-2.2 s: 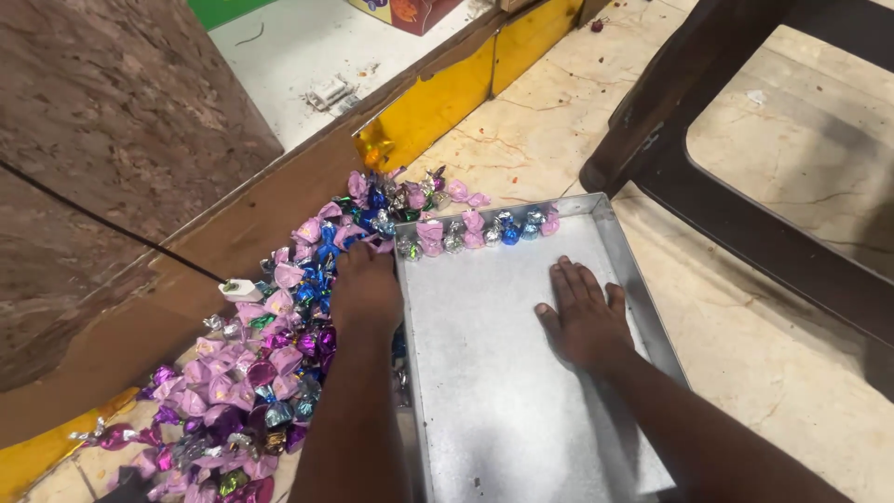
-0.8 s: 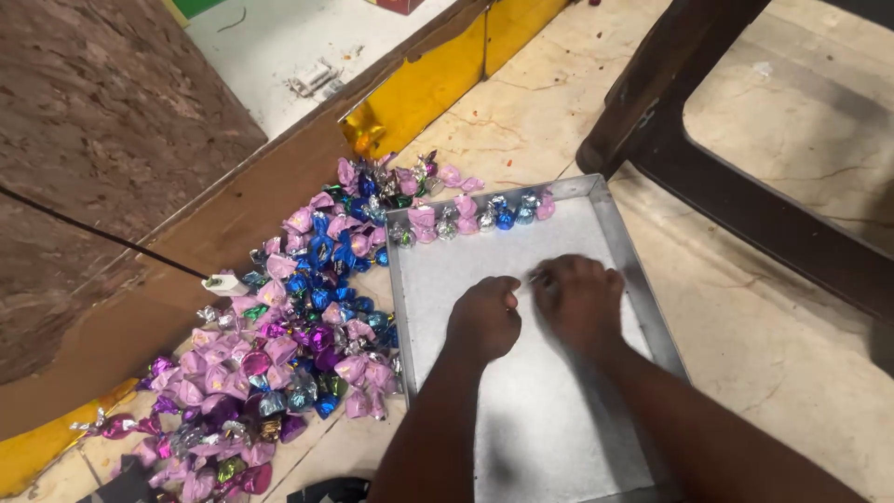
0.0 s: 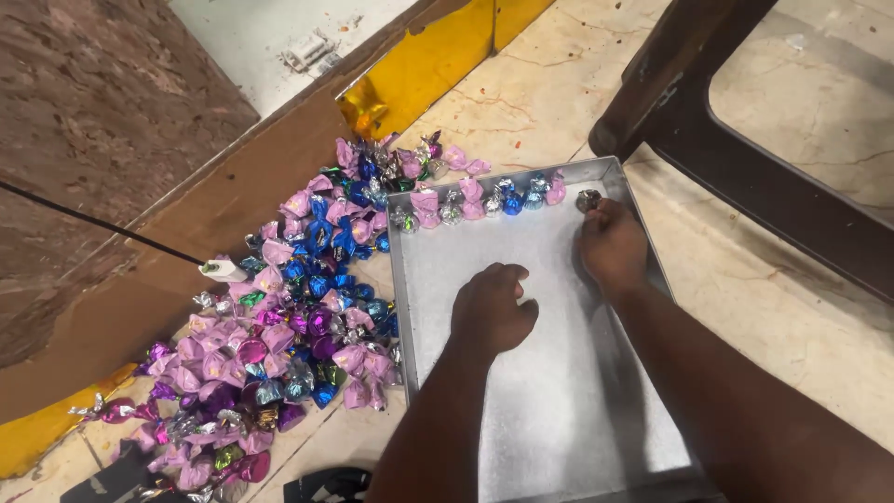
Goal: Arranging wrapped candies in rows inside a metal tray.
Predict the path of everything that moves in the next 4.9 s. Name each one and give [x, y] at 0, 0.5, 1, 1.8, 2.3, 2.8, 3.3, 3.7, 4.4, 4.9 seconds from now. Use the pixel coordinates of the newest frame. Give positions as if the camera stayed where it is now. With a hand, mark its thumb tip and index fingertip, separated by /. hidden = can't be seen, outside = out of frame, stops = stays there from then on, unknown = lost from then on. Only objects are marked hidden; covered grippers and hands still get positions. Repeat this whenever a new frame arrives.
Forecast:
dark blue foil candy: hidden hidden hidden hidden hidden [520, 300] [589, 229] [601, 201] [605, 181] [606, 198]
left hand: [530, 304]/[524, 275] [533, 307]/[525, 276] [507, 271]/[486, 255] [346, 321]/[354, 306] [385, 256]/[386, 246] [508, 314]/[499, 292] [485, 333]/[476, 300] stops
right hand: [590, 213]/[599, 205] [580, 224]/[584, 194] [591, 239]/[595, 213] [554, 271]/[553, 242] [546, 272]/[547, 251] [511, 317]/[508, 291] [584, 244]/[585, 222] [563, 235]/[594, 193] [559, 216]/[594, 182] [564, 232]/[598, 204]

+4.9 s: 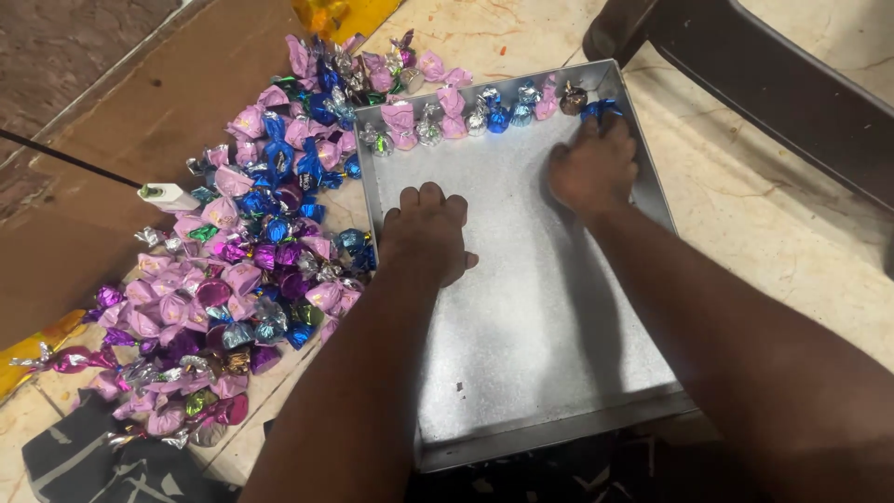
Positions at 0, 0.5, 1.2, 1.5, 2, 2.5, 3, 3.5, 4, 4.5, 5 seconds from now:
teal foil candy: hidden hidden hidden hidden hidden hidden hidden [457, 211] [415, 208] [388, 182] [383, 168]
left hand: [473, 260]/[452, 220] [472, 258]/[455, 215] [470, 256]/[453, 216] [472, 255]/[453, 216] [451, 226]/[436, 199] [349, 262]/[348, 231] [349, 217]/[339, 222] [433, 225]/[426, 223] [416, 274]/[418, 264] [425, 270]/[405, 245] [416, 250]/[399, 233]
right hand: [553, 149]/[590, 117] [559, 155]/[594, 119] [551, 150]/[593, 114] [544, 149]/[589, 107] [538, 201]/[570, 153] [533, 221]/[559, 165] [535, 217]/[550, 177] [470, 258]/[466, 227] [443, 275]/[427, 226] [443, 283]/[442, 231] [442, 285]/[444, 233]

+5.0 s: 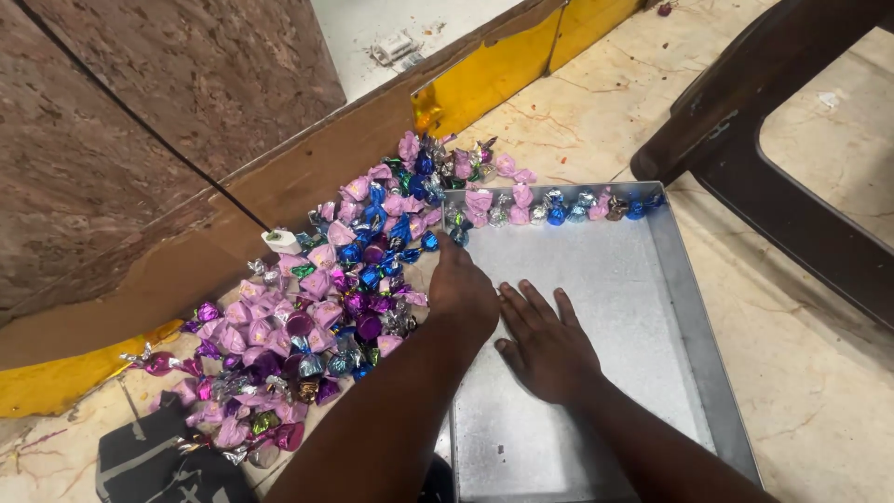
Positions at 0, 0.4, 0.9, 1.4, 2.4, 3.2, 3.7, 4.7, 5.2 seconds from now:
pink wrapped candy: hidden hidden hidden hidden [510, 269] [483, 236] [479, 232] stops
left hand: [481, 308]/[465, 291] [486, 283]/[478, 270] [415, 293]/[415, 283] [425, 254]/[425, 250] [502, 320]/[510, 291] [514, 304]/[486, 270] [521, 308]/[495, 255] [428, 254]/[424, 243] [426, 270]/[422, 250]
right hand: [499, 342]/[504, 297] [502, 343]/[499, 298] [501, 343]/[497, 303] [503, 343]/[496, 300] [512, 287]/[521, 276] [519, 328]/[518, 289] stops

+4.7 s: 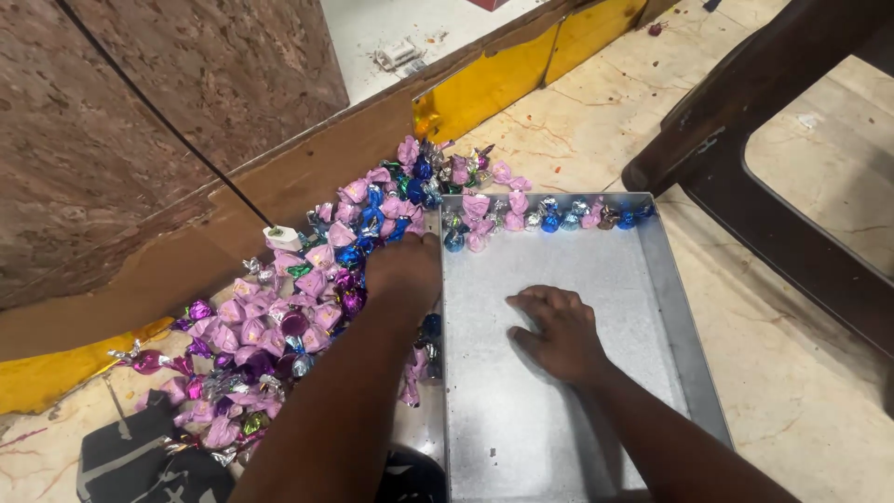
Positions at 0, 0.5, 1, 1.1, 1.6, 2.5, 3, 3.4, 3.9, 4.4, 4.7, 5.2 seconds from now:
brown foil candy: [608, 218] [608, 218] [608, 218] [608, 218] hidden hidden [638, 311] [649, 283] stops
dark blue foil candy: [631, 218] [631, 218] [631, 218] [631, 218] [631, 218] [631, 218] [631, 218] [631, 218] [617, 193] [564, 241] [578, 288] [603, 375]
pink wrapped candy: [478, 238] [478, 238] [478, 238] [478, 238] hidden hidden [506, 380] [534, 432] stops
pink wrapped candy: [475, 210] [475, 210] [475, 210] [475, 210] [483, 189] hidden hidden [518, 316] [518, 316] [518, 316] [516, 370] [505, 370]
pink wrapped candy: [515, 211] [515, 211] [515, 211] [515, 211] [515, 211] [549, 241] [553, 351] [559, 343] [559, 343] [559, 343] [567, 374] [571, 397]
pink wrapped candy: [592, 215] [592, 215] [592, 215] [592, 215] [598, 211] [578, 242] [584, 301] [587, 304] [587, 304] [614, 352] [632, 385] [657, 448]
blue and silver foil candy: [549, 219] [549, 219] [549, 219] [549, 219] [549, 219] [557, 281] [562, 322] [586, 377] stops
light blue foil candy: [573, 217] [573, 217] [573, 217] [573, 217] [573, 217] [573, 217] [573, 217] [573, 217] [567, 208] [541, 282] [558, 340] [553, 355]
silver foil candy: [496, 215] [496, 215] [496, 215] [496, 215] [496, 215] [496, 215] [496, 215] [496, 215] [496, 215] [496, 215] [534, 359] [539, 382]
silver foil candy: [532, 219] [532, 219] [532, 219] [532, 219] [532, 219] hidden hidden hidden hidden hidden hidden [602, 422]
green and silver foil candy: [451, 221] [451, 221] [451, 221] [451, 221] [451, 221] [451, 221] [451, 221] [451, 221] [454, 215] [478, 260] [495, 292] [528, 353]
left hand: [427, 259]/[423, 248] [425, 275]/[422, 255] [490, 262]/[495, 252] [499, 272]/[505, 264] [517, 247]/[515, 197] [544, 262]/[537, 240] [544, 348]/[548, 315] [526, 266]/[502, 230] [516, 254]/[500, 213] [518, 252]/[502, 209] [530, 322]/[528, 294] [503, 271]/[493, 249]
right hand: [513, 337]/[514, 303] [513, 341]/[515, 302] [535, 290]/[535, 278] [551, 270]/[554, 255] [594, 230]/[597, 191] [570, 257]/[561, 220] [597, 298]/[578, 278] [580, 236]/[586, 205] [572, 233]/[584, 196] [539, 301]/[531, 285] [560, 358]/[535, 339] [620, 446]/[621, 401]

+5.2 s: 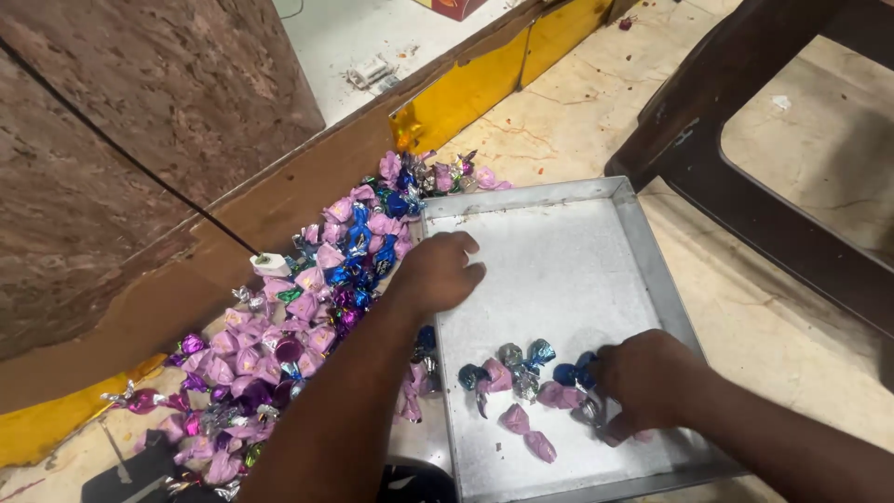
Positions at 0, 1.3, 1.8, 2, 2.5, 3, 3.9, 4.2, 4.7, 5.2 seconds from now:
dark blue foil candy: [588, 367] [591, 340] stops
pink wrapped candy: [494, 379] [494, 379] [494, 379] [494, 379] [494, 379] [494, 379] [478, 344] [509, 271] [511, 252] [479, 216]
pink wrapped candy: [643, 435] [525, 276] [533, 249] [518, 243] [445, 218] [441, 206] [433, 202] stops
silver foil candy: [591, 414] [591, 395] stops
left hand: [482, 273]/[472, 252] [519, 299]/[518, 272] [511, 281]/[498, 269] [519, 294]/[516, 282] [509, 269]/[461, 250] [501, 251]/[459, 233] [493, 259]/[464, 243] [492, 251]/[488, 234] [507, 267]/[489, 250] [474, 235]/[462, 216]
right hand: [608, 436]/[607, 391] [527, 285]/[530, 270] [538, 268]/[542, 244] [533, 267]/[528, 250] [521, 293]/[506, 263] [529, 309]/[514, 285] [484, 354]/[473, 330] [508, 276]/[506, 265] [511, 268]/[518, 241] [489, 274]/[484, 235]

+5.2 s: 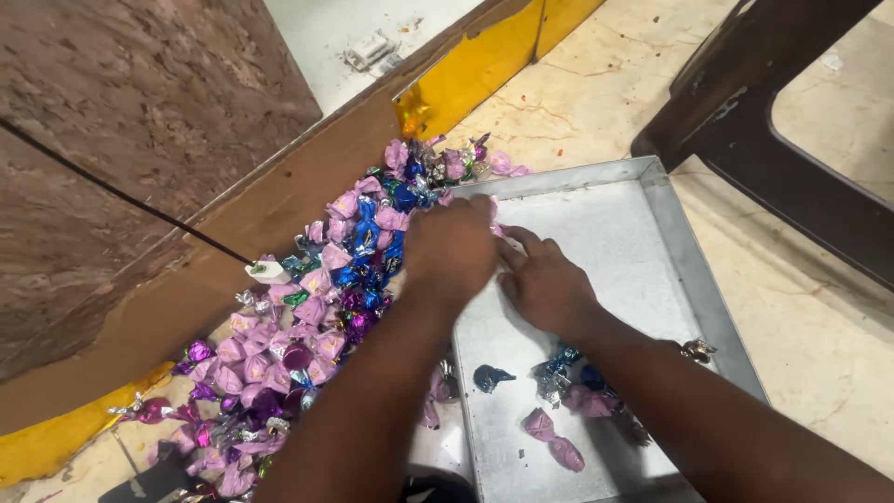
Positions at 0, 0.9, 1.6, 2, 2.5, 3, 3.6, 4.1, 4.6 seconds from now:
pink wrapped candy: [553, 439] [553, 439] [553, 439] [553, 439] [553, 439] [553, 439] [553, 439] [566, 470] [562, 256]
pink wrapped candy: [492, 217] [464, 203] stops
pink wrapped candy: [591, 402] [591, 402] [577, 413] [554, 265] [533, 259] [496, 217] [486, 208] stops
left hand: [488, 241]/[473, 219] [477, 270]/[476, 265] [520, 329]/[519, 315] [526, 316]/[518, 304] [550, 310]/[549, 298] [549, 282]/[520, 244] [533, 280]/[507, 234] [526, 286]/[508, 250] [529, 292]/[510, 249]
right hand: [504, 280]/[498, 237] [504, 286]/[498, 250] [582, 426]/[570, 408] [550, 282]/[553, 262] [563, 278]/[552, 255] [560, 261]/[545, 245] [540, 313]/[539, 286] [549, 456]/[533, 454] [551, 278]/[556, 259]

